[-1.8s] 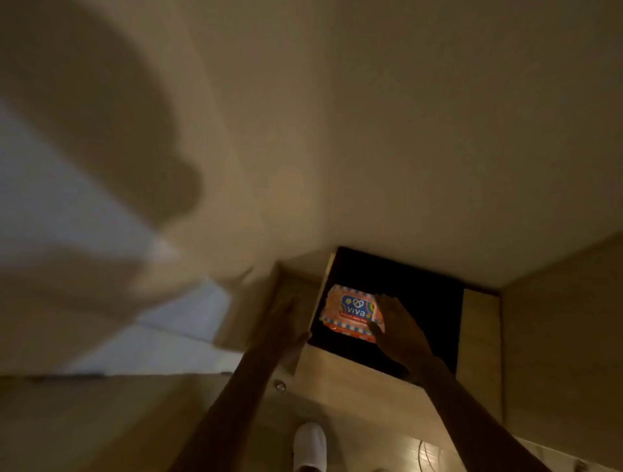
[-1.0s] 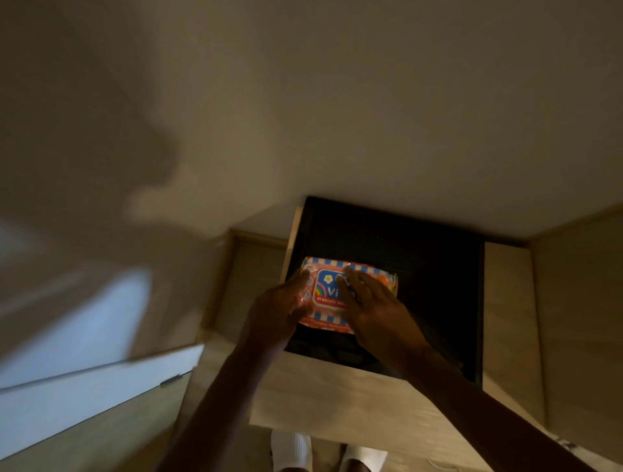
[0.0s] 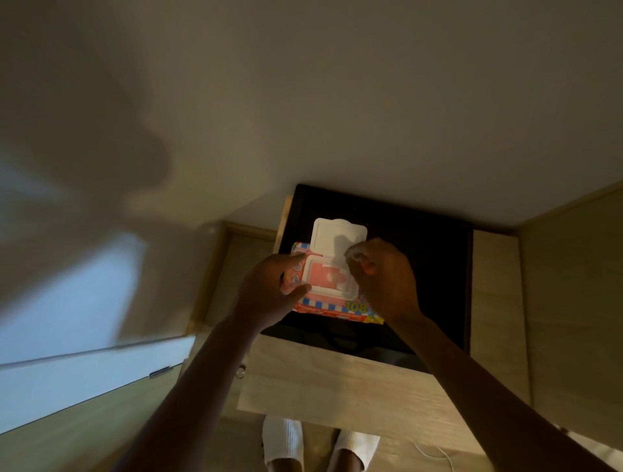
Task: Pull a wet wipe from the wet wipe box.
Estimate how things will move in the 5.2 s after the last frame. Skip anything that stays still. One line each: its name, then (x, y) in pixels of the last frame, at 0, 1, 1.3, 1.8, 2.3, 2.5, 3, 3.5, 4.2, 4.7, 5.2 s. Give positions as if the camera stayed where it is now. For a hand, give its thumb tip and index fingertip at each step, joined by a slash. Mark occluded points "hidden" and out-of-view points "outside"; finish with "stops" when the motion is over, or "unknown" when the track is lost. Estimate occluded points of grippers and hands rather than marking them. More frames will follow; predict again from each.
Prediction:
orange wet wipe pack with white flip lid: (337, 284) (327, 285) (323, 283) (327, 284) (327, 284) stops
right hand: (350, 262)/(350, 256) (331, 301)/(329, 264) (332, 303)/(329, 262) (327, 292)/(331, 264) (330, 294)/(331, 270) (330, 289)/(331, 274) (338, 268)/(334, 271) (330, 276)/(330, 269) (335, 271)/(334, 271) (339, 277)/(337, 276) (337, 270)/(333, 274)

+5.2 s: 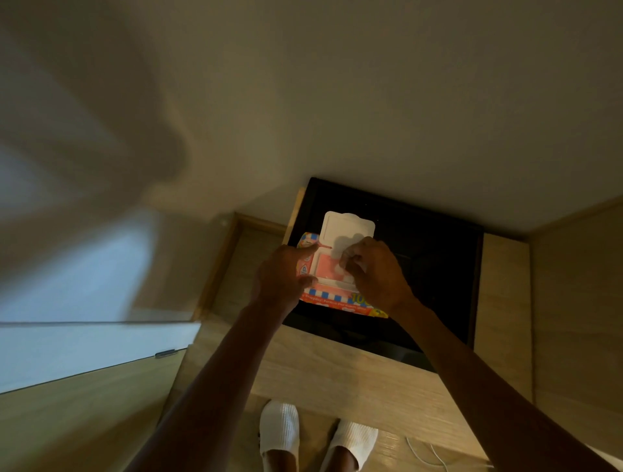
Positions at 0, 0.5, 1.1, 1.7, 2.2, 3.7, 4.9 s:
white wet wipe: hidden hidden hidden (339, 265) (345, 265) (353, 258) (405, 222)
left hand: (316, 276)/(311, 240) (316, 278)/(310, 243) (316, 278)/(310, 243) (315, 277)/(311, 243) (315, 278)/(311, 243) (330, 280)/(316, 237) (329, 284)/(313, 245)
right hand: (344, 262)/(340, 265) (342, 259)/(338, 260) (340, 271)/(346, 264) (346, 265)/(345, 267) (342, 275)/(350, 259) (370, 251)/(368, 249) (445, 181)/(427, 206)

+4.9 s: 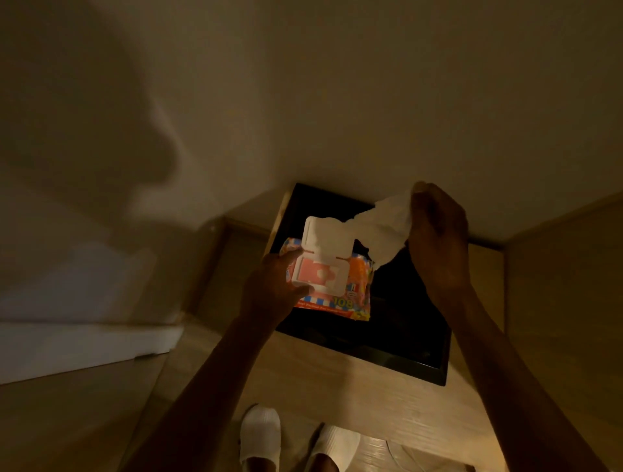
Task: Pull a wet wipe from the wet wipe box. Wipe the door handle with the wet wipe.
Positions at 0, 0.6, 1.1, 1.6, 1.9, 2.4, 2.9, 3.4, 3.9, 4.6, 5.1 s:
orange wet wipe pack with white flip lid: (327, 279) (336, 280) (313, 302) (313, 302) (313, 302) (313, 302) (313, 302) hidden hidden hidden hidden
white wet wipe: (383, 227) (415, 242) hidden hidden hidden hidden hidden hidden hidden hidden hidden
left hand: (311, 287)/(297, 248) (315, 254)/(309, 241) (515, 84)/(445, 124) unknown
right hand: (420, 189)/(403, 212) (471, 200)/(440, 204) unknown

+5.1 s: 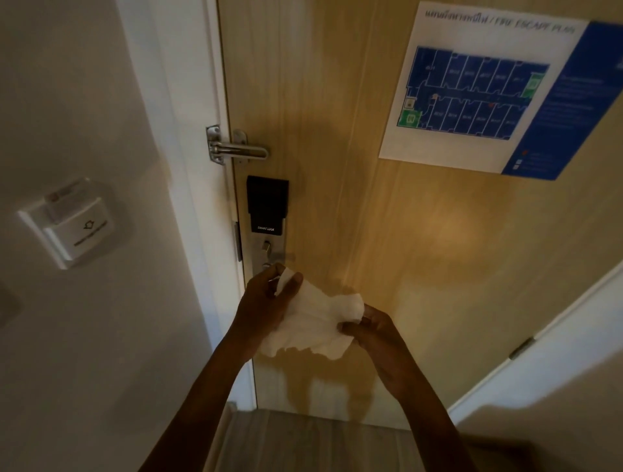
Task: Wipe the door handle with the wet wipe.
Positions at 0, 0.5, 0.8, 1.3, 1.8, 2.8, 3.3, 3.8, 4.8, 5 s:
white wet wipe: (311, 319) (314, 315) (312, 326) (310, 319) (307, 301) (365, 385) (359, 378) (359, 390) (278, 330) (274, 315)
left hand: (298, 273)/(296, 275) (264, 278)/(267, 291) (257, 290)/(270, 293) (247, 297)/(259, 297) (239, 298)/(253, 308) (328, 312)/(329, 312) (328, 294)/(317, 280) (304, 312)/(299, 308) (257, 291)/(248, 288) (254, 285)/(250, 285)
right hand: (337, 328)/(337, 305) (375, 312)/(365, 299) (361, 294)/(351, 293) (370, 277)/(365, 300) (362, 247)/(358, 265) (373, 316)/(397, 340) (423, 285)/(397, 303) (428, 283)/(412, 313) (311, 282)/(305, 296) (309, 280)/(302, 289)

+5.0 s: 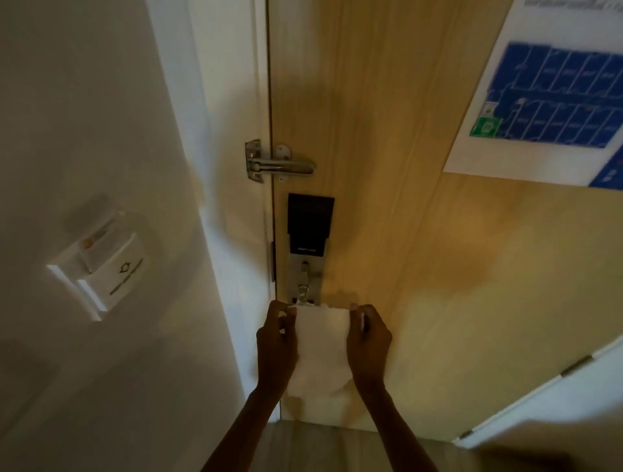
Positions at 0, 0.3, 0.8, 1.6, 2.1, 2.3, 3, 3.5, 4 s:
white wet wipe: (321, 348) (329, 330) (335, 322) (316, 317) (331, 336) (323, 335) (334, 336) (373, 311) (348, 312)
left hand: (296, 314)/(291, 313) (310, 293)/(306, 294) (309, 284)/(301, 291) (290, 285)/(296, 292) stops
right hand: (357, 307)/(351, 318) (367, 294)/(360, 307) (366, 289)/(358, 297) (314, 315)/(317, 305) (334, 319)/(332, 312) (326, 319)/(322, 313) (341, 327)/(338, 305) (375, 274)/(371, 276) (347, 304)/(347, 303)

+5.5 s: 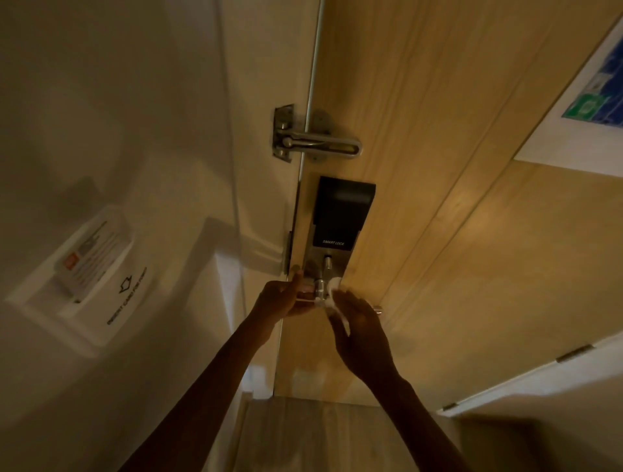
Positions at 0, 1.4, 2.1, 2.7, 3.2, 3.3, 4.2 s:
white wet wipe: (334, 295) (342, 304) (363, 306) (364, 311) (360, 315) (376, 320) (352, 301)
left hand: (304, 272)/(312, 291) (302, 267)/(315, 292) (289, 266)/(316, 292) (285, 266)/(315, 293) (281, 267)/(313, 289) (278, 267)/(311, 291) (290, 269)/(315, 291)
right hand: (331, 311)/(332, 293) (346, 310)/(340, 305) (357, 313)/(350, 295) (350, 313)/(347, 310) (353, 304)/(356, 319) (362, 291)/(358, 314) (360, 313)/(357, 302)

